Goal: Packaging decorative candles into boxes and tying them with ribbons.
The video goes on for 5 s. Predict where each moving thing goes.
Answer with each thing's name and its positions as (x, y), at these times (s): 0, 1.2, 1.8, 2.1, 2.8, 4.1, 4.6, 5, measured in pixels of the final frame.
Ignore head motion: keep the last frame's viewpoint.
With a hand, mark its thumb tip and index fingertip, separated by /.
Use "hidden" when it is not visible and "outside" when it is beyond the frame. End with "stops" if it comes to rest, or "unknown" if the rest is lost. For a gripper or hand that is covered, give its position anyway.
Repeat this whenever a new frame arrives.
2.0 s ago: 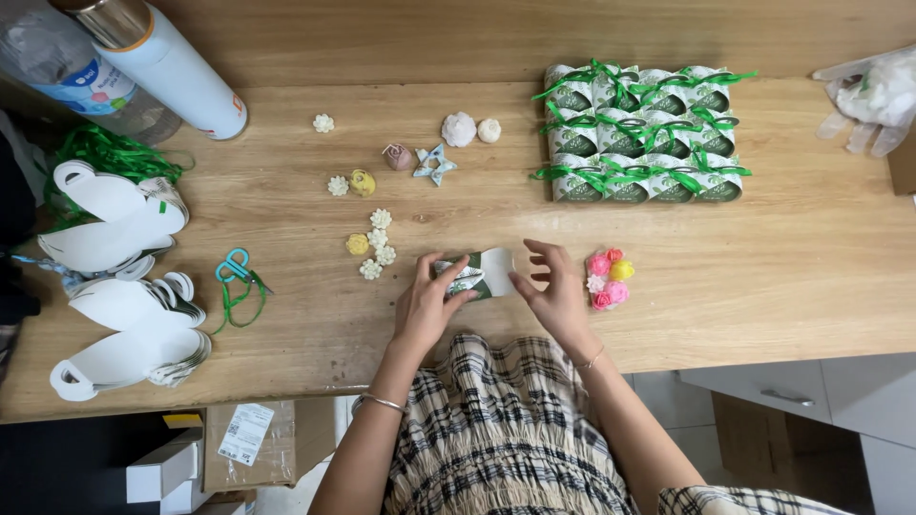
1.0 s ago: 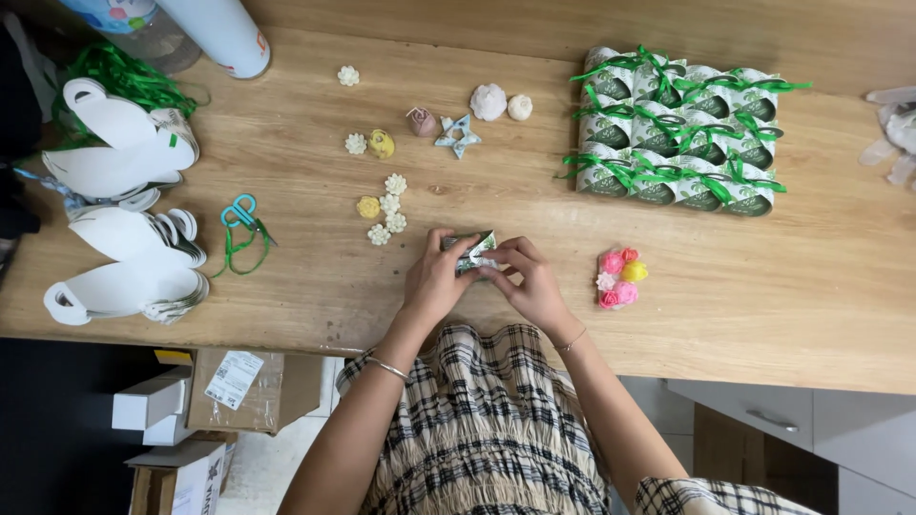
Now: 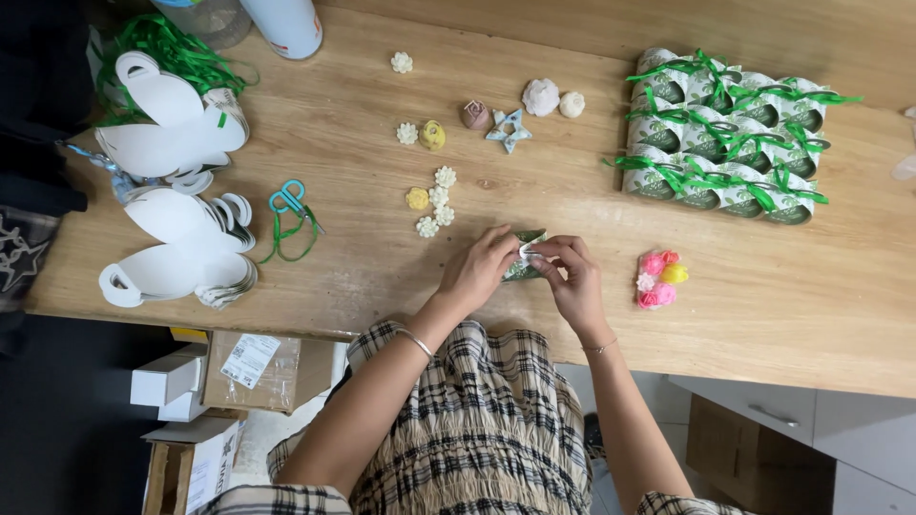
green and white paper gift box: (524, 256) (470, 270) (437, 277) (434, 277) (422, 282) (429, 281) (442, 286) (453, 283)
green ribbon strip: hidden hidden hidden hidden hidden (387, 357) (447, 307) (455, 292)
left hand: (516, 258)/(510, 249) (472, 271)/(462, 271) (433, 281)/(425, 285) (432, 285)/(417, 291) (179, 65)/(187, 58) (367, 347)/(373, 333) (427, 298)/(440, 274) (449, 290)/(442, 274)
right hand: (535, 261)/(536, 249) (478, 276)/(475, 269) (439, 286)/(434, 279) (431, 293)/(431, 279) (435, 307)/(446, 291) (402, 378)/(398, 375) (457, 319)/(448, 317) (464, 303)/(458, 303)

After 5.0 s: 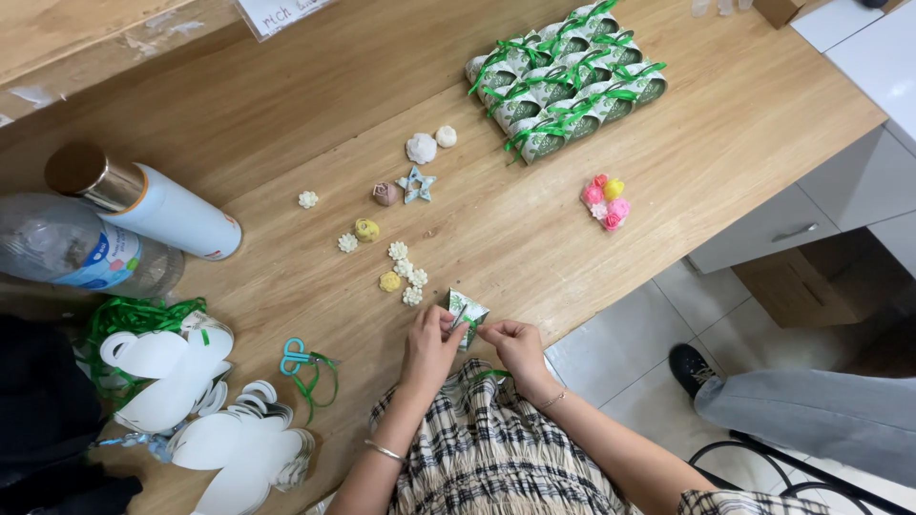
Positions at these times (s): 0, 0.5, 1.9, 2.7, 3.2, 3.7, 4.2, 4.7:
green and white paper gift box: (462, 318) (470, 314) (472, 239) (464, 289) stops
green ribbon strip: (471, 326) (468, 320) (481, 238) (460, 258) (478, 258) (457, 264) (459, 288) (465, 291)
left hand: (465, 326)/(450, 319) (457, 325)/(461, 311) (459, 223)/(468, 225) (478, 242)/(478, 234) (471, 265)/(469, 249) (463, 276)/(459, 276) (464, 290)/(462, 293) (461, 288)/(459, 289)
right hand: (484, 328)/(480, 332) (477, 321)/(473, 323) (516, 250)/(503, 236) (476, 270)/(472, 272) (481, 260)/(473, 267) (469, 281)/(464, 266) (473, 294)/(473, 271) (478, 295)/(478, 285)

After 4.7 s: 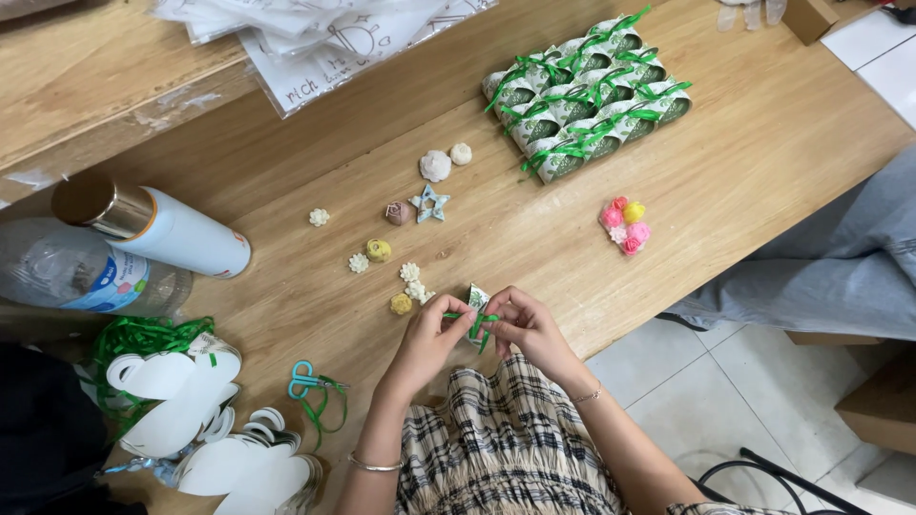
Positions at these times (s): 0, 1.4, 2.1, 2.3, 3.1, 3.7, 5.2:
green and white paper gift box: (477, 315) (475, 314) (472, 312) (471, 312) (463, 320) (462, 311) (457, 318)
green ribbon strip: (477, 319) (471, 336) (454, 320) (463, 321) (462, 326) (458, 320) (449, 332)
left hand: (473, 315)/(471, 315) (418, 366)/(409, 367) (388, 362)/(381, 358) (417, 369)/(399, 339) (449, 334)/(457, 323) (442, 334)/(441, 328) (445, 338)/(432, 326)
right hand: (491, 323)/(490, 312) (523, 303)/(511, 307) (532, 281)/(514, 288) (512, 323)/(511, 330) (478, 334)/(476, 331) (476, 326)/(473, 322) (458, 333)/(453, 323)

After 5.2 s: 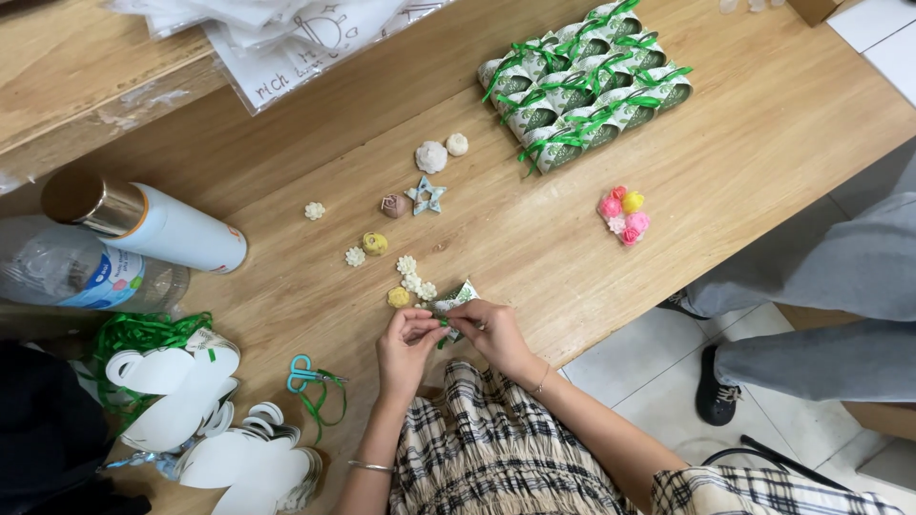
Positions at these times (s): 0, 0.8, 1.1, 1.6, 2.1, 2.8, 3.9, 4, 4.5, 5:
left hand: (442, 328)/(429, 317) (445, 329)/(442, 324) (449, 328)/(444, 319) (448, 329)/(444, 326) (445, 334)/(446, 327) (447, 330)/(446, 324) (451, 348)/(453, 329) (451, 348)/(453, 326) (445, 354)/(454, 326) (463, 327)/(462, 324)
right hand: (454, 323)/(450, 313) (454, 328)/(453, 322) (455, 322)/(455, 321) (458, 321)/(460, 320) (457, 318)/(458, 315) (460, 318)/(459, 315) (463, 308)/(464, 308) (465, 310)/(469, 305) (465, 312)/(470, 294) (468, 313)/(478, 299)

